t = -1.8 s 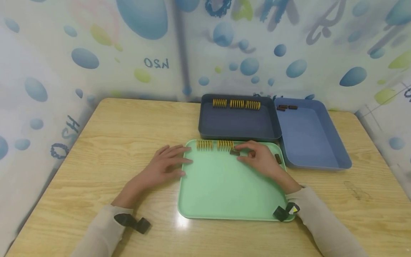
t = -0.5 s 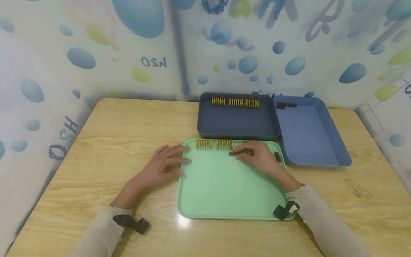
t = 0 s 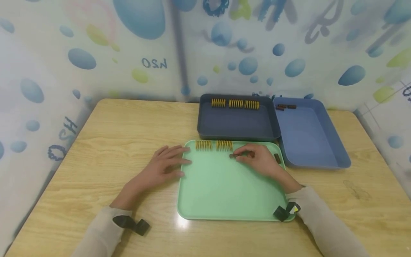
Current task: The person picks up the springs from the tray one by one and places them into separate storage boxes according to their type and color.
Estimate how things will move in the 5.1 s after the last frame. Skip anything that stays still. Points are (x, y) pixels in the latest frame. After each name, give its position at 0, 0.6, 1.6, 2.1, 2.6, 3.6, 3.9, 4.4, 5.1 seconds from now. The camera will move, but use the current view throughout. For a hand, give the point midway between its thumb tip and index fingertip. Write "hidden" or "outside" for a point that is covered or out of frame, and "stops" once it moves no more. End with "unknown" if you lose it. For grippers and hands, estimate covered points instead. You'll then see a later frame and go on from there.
small brown spring: (234, 156) (238, 152) (285, 115) (296, 103) (295, 99) (291, 107) (289, 109) stops
right hand: (231, 156) (236, 153) (284, 116) (294, 105) (294, 100) (290, 106) (288, 109) stops

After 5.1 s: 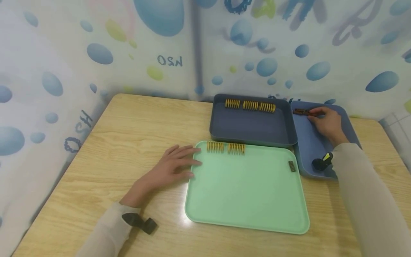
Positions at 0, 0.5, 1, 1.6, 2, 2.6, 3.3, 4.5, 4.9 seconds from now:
small brown spring: (292, 166) (292, 166) (292, 166) (292, 166) (292, 166) (291, 168) (275, 167) (264, 169) (264, 170)
right hand: (307, 114) (311, 113) (312, 119) (297, 150) (286, 167) (281, 170) (274, 167) (261, 170) (261, 171)

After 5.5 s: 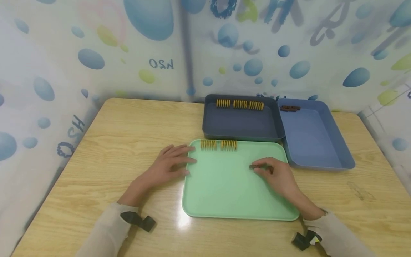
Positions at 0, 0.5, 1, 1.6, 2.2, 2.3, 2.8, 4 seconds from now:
small brown spring: (254, 166) (265, 157) (287, 137) (298, 117) (299, 104) (297, 103) (295, 103) (288, 112)
right hand: (251, 168) (261, 158) (282, 139) (294, 119) (294, 106) (292, 105) (292, 104) (285, 113)

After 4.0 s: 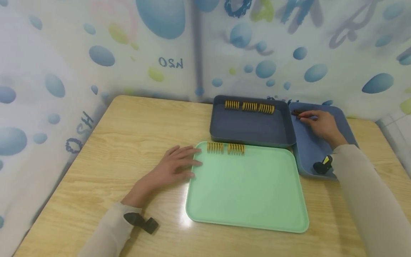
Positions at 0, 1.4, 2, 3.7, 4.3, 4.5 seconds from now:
right hand: (297, 117) (304, 111) (284, 124) (235, 152) stops

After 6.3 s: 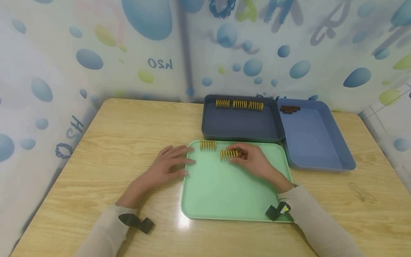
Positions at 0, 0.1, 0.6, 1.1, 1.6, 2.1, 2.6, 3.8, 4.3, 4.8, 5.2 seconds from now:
large yellow spring: (229, 154) (229, 154) (234, 136) (235, 122) (233, 117) (233, 115) (232, 112) stops
right hand: (224, 155) (224, 155) (231, 138) (231, 124) (228, 118) (228, 115) (228, 113) (233, 111) (235, 119) (217, 140) (208, 149)

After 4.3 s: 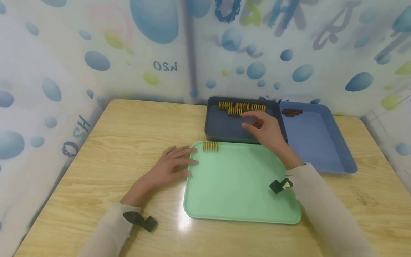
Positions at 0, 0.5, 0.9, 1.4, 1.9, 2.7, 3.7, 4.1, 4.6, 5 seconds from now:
large yellow spring: (211, 146) (211, 146) (211, 146) (211, 148) (210, 150) (209, 152) (209, 154) (213, 151) (228, 135) (240, 126)
right hand: (238, 121) (220, 141) (211, 149) (210, 151) (210, 151) (206, 152) (206, 154) (209, 152) (225, 136) (237, 127)

